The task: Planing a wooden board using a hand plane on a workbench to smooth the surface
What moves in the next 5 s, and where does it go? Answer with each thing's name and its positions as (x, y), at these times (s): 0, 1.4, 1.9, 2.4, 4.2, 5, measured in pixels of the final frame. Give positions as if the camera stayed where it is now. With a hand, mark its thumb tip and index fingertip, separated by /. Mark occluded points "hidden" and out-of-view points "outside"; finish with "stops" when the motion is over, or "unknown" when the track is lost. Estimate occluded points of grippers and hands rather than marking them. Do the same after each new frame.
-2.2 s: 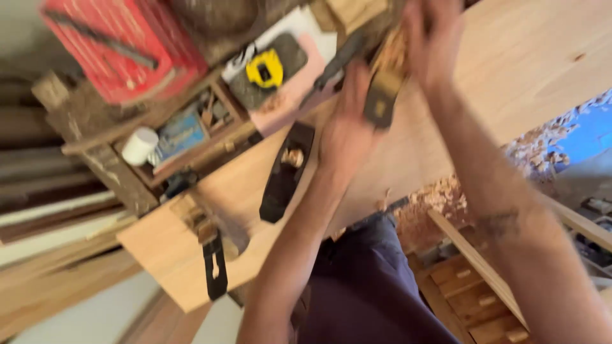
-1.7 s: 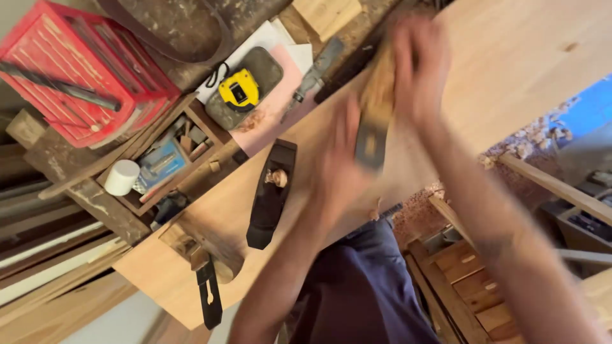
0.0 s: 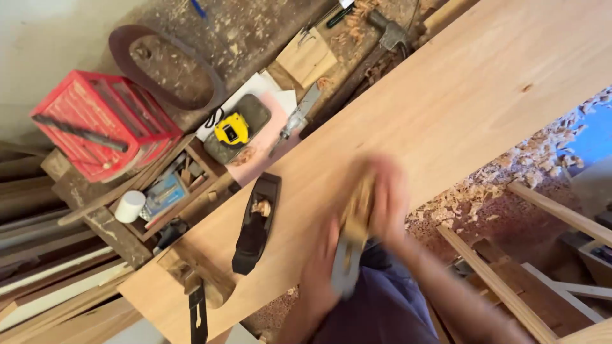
light wooden hand plane: (357, 222) (390, 190) (461, 55) (474, 16) (433, 200) (417, 196)
left hand: (345, 253)/(334, 226) (380, 225)/(366, 190) (452, 118)/(429, 58) (457, 110)/(446, 67) (408, 222)/(396, 198) (402, 224)/(388, 192)
right hand: (385, 179)/(374, 162) (430, 143)/(419, 127) outside (502, 1)/outside (476, 152)/(459, 136) (451, 145)/(450, 127)

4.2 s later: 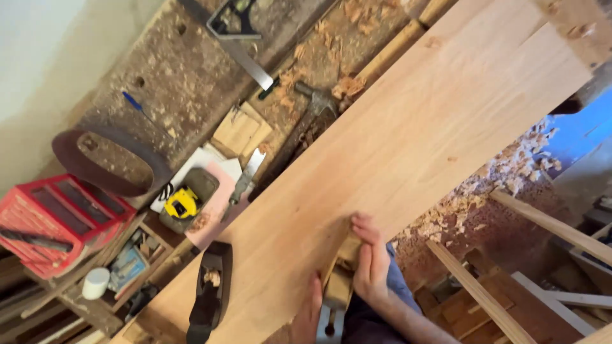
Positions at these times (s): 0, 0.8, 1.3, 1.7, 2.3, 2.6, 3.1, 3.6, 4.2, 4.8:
light wooden hand plane: (341, 277) (334, 268) (335, 256) (327, 119) (315, 253) (310, 170) (335, 194) (299, 322) (288, 272) (277, 190)
left hand: (329, 294)/(315, 271) (331, 290)/(313, 261) (326, 277)/(312, 252) (334, 177)/(301, 130) (308, 283)/(289, 246) (311, 224)/(277, 183) (323, 232)/(303, 204) (297, 337)/(276, 312) (288, 297)/(264, 269) (280, 237)/(251, 208)
right hand: (370, 233)/(357, 215) (358, 219)/(354, 202) (357, 214)/(361, 192) (356, 70)/(344, 66) (320, 220)/(330, 193) (333, 130)/(324, 117) (361, 161)/(366, 144) (319, 275)/(316, 251) (307, 236)/(306, 209) (293, 157)/(291, 143)

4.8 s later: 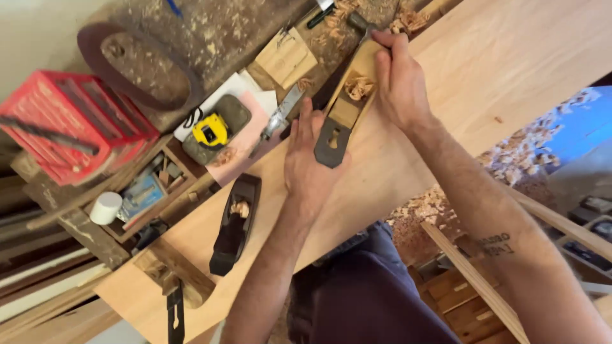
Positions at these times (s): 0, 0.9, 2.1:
light wooden hand plane: (351, 100) (343, 114) (411, 188)
left hand: (341, 155)/(318, 119) (333, 154)/(305, 115) (401, 204)/(379, 177)
right hand: (381, 59)/(376, 48) (376, 66)/(372, 51) (448, 148)/(448, 126)

